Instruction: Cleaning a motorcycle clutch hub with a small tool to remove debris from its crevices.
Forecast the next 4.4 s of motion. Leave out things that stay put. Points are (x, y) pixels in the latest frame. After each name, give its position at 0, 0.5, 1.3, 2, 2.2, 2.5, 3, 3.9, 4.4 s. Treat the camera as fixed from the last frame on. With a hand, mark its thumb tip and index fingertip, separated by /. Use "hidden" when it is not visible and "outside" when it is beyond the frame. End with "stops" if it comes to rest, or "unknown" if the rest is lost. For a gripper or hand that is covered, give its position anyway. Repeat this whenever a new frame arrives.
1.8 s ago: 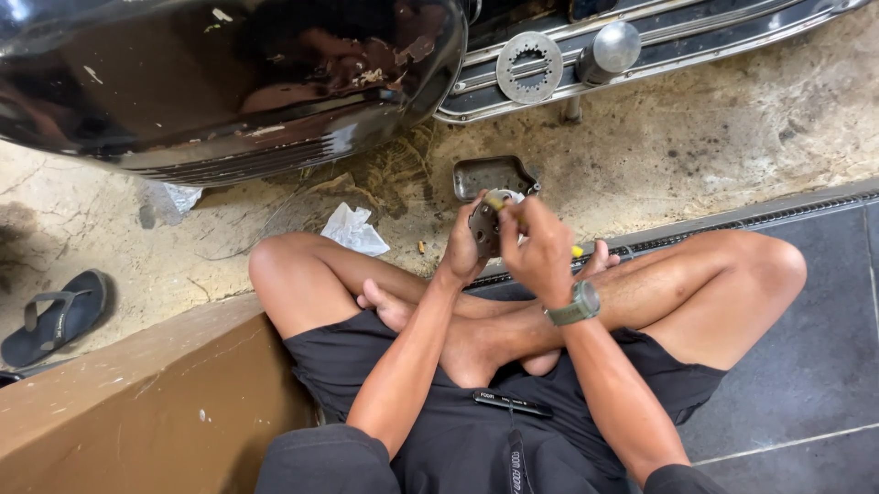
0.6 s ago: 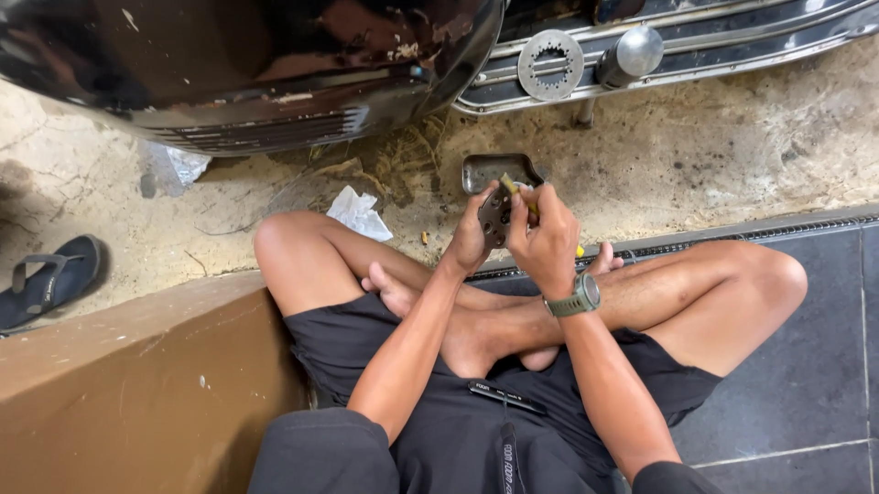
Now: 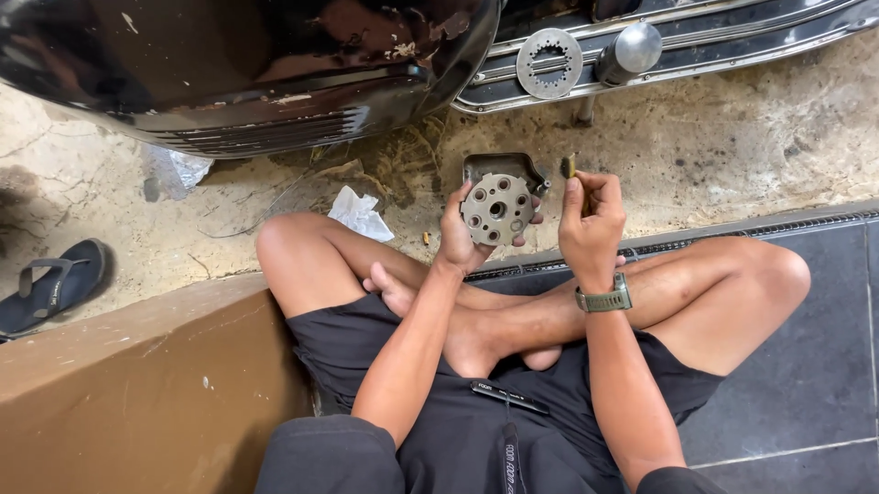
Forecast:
round metal clutch hub: (497, 210) (498, 206) (494, 202) (489, 197) stops
small yellow-handled brush: (575, 185) (550, 212) (581, 193) (542, 220) (561, 207) (546, 215) (549, 216) (540, 228) (562, 221)
left hand: (467, 171)/(516, 176) (462, 175)/(507, 176) (460, 169)/(501, 166) (450, 175)/(486, 167) (452, 177)/(485, 167) (455, 176)/(488, 169) (456, 177)/(489, 169) (446, 178)/(481, 164) (446, 179)/(478, 164)
right hand: (575, 179)/(573, 182) (537, 199)/(536, 196) (569, 181)/(570, 183) (522, 210)/(525, 209) (548, 197)/(548, 196) (530, 207)/(531, 203) (532, 206)/(533, 208) (520, 220)/(521, 221) (542, 208)/(546, 212)

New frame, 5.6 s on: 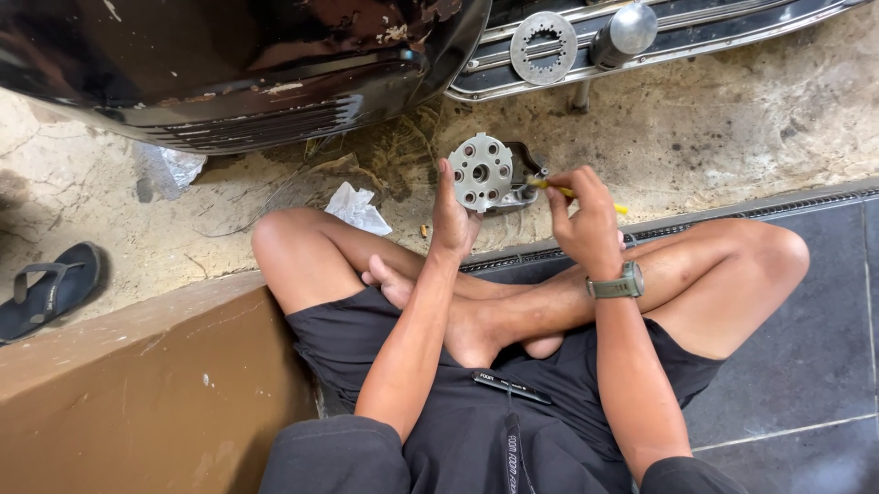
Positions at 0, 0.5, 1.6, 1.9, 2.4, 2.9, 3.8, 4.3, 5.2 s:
round metal clutch hub: (479, 173) (494, 179) (503, 204) (503, 209) (487, 187) (478, 184) (477, 188) (489, 192) (493, 193)
small yellow-handled brush: (571, 193) (546, 213) (542, 194) (552, 194) (562, 192) (528, 211) (545, 200) (549, 204) (571, 192)
left hand: (438, 163)/(473, 146) (462, 162)/(483, 164) (479, 171)/(521, 176) (485, 173)/(525, 181) (455, 162)/(496, 146) (442, 176)/(473, 135) (438, 175)/(482, 141) (448, 173)/(499, 149) (454, 163)/(503, 155)
right hand: (548, 187)/(548, 185) (547, 186)/(543, 181) (525, 194)/(525, 190) (529, 197)/(527, 195) (548, 189)/(543, 185) (509, 208)/(507, 205) (524, 205)/(525, 202) (516, 210)/(519, 214) (544, 192)/(548, 193)

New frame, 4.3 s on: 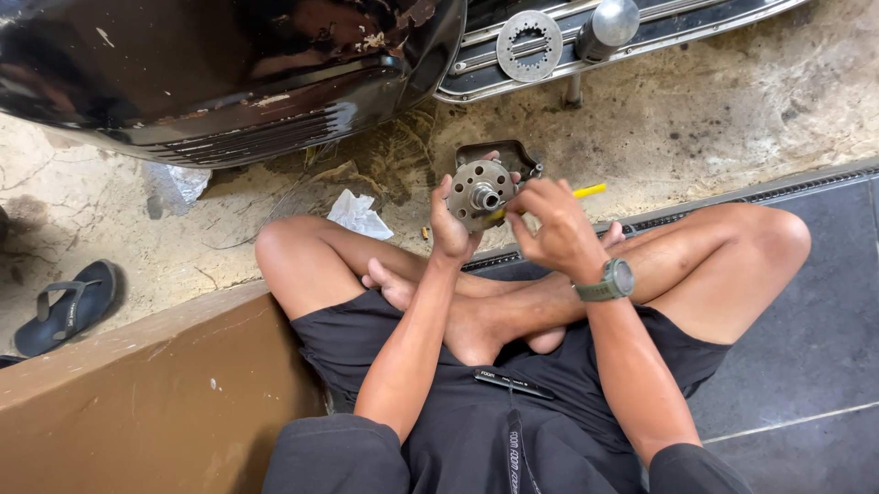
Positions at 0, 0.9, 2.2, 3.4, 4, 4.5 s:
round metal clutch hub: (482, 195) (486, 195) (473, 190) (484, 200) (490, 208) (492, 212)
small yellow-handled brush: (541, 203) (562, 190) (509, 221) (544, 204) (546, 194) (546, 191)
left hand: (441, 178)/(490, 152) (446, 168)/(494, 158) (430, 172)/(465, 158) (440, 170)/(498, 162) (446, 172)/(505, 172) (472, 181)/(507, 181)
right hand: (509, 211)/(511, 214) (535, 192)/(540, 192) (500, 213)/(501, 214) (523, 199)/(515, 196) (525, 199)/(516, 201) (518, 195)/(514, 201)

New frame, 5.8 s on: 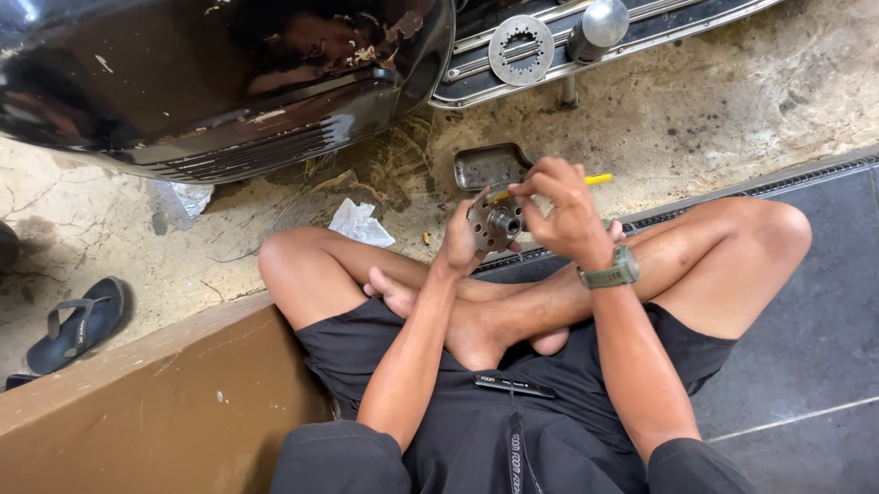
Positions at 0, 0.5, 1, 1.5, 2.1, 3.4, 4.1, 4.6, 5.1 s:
round metal clutch hub: (497, 220) (496, 220) (497, 219) (497, 224) (494, 216) (502, 235) stops
small yellow-handled brush: (547, 187) (533, 194) (546, 188) (552, 187) (581, 184) (542, 199) (554, 192) stops
left hand: (477, 194)/(496, 185) (481, 192)/(504, 184) (480, 194)/(496, 184) (483, 189)/(507, 191) (464, 191)/(515, 184) (491, 189)/(522, 213) (498, 189)/(528, 220) stops
right hand: (521, 194)/(517, 198) (511, 203)/(507, 206) (523, 195)/(519, 198) (526, 196)/(525, 199) (557, 184)/(553, 183) (507, 212)/(507, 211) (524, 203)/(523, 203) (513, 212)/(510, 212) (514, 207)/(515, 209)

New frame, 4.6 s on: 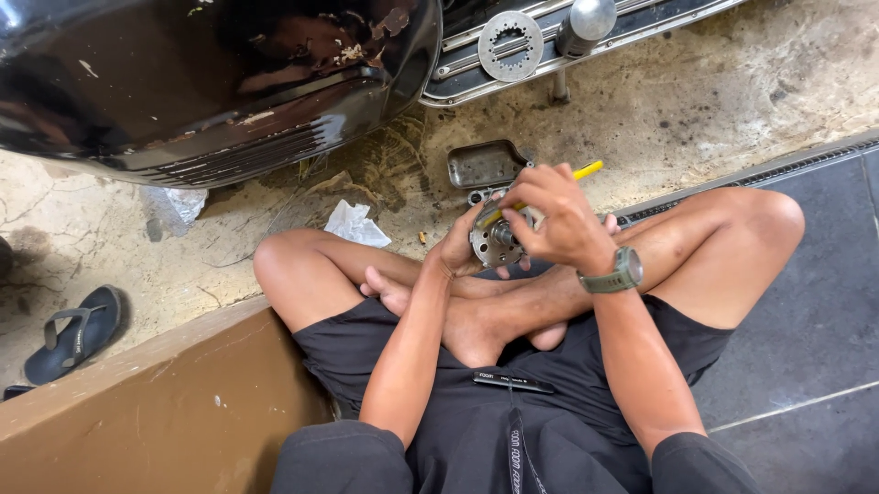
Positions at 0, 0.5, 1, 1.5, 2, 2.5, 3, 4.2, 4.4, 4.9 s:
round metal clutch hub: (499, 235) (501, 237) (503, 235) (502, 231) (481, 200) (469, 194) stops
small yellow-handled brush: (538, 195) (544, 194) (553, 185) (541, 195) (548, 217) (491, 239) (493, 247) (481, 253) stops
left hand: (494, 188)/(525, 218) (495, 189)/(526, 218) (495, 191)/(528, 217) (483, 176)/(528, 205) (436, 165)/(503, 167) (426, 176)/(483, 154) (420, 179)/(474, 151) (428, 187)/(471, 148) (437, 189)/(476, 149) (436, 191)/(473, 149)
right hand: (506, 208)/(503, 209) (507, 204)/(508, 205) (521, 199)/(521, 196) (514, 204)/(509, 204) (538, 211)/(533, 200) (476, 228)/(470, 227) (480, 239)/(476, 239) (469, 231)/(466, 228) (472, 220)/(468, 216) (471, 217)/(466, 214)

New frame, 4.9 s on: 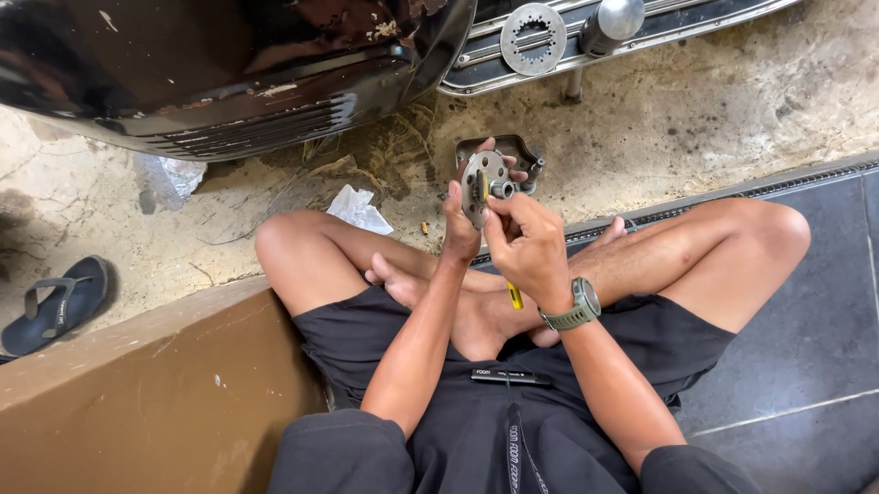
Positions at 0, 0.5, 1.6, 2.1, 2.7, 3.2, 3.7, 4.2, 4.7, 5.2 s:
small yellow-handled brush: (497, 240) (497, 247) (494, 241) (497, 236) (492, 242) (491, 245) (560, 211) (533, 225) (530, 208) (529, 223)
left hand: (451, 180)/(490, 140) (452, 182)/(489, 139) (457, 189)/(490, 143) (468, 194)/(496, 141) (471, 197)/(494, 140) (475, 197)/(494, 140) (443, 180)/(482, 155) (435, 178)/(483, 150) (437, 175)/(496, 162) (437, 171)/(499, 160)
right hand: (489, 209)/(484, 205) (488, 214)/(485, 212) (487, 209)/(483, 204) (495, 195)/(492, 195) (493, 198)/(488, 201) (493, 203)/(487, 205) (559, 174)/(558, 167) (522, 218)/(520, 214) (514, 201)/(513, 201) (513, 215)/(514, 216)

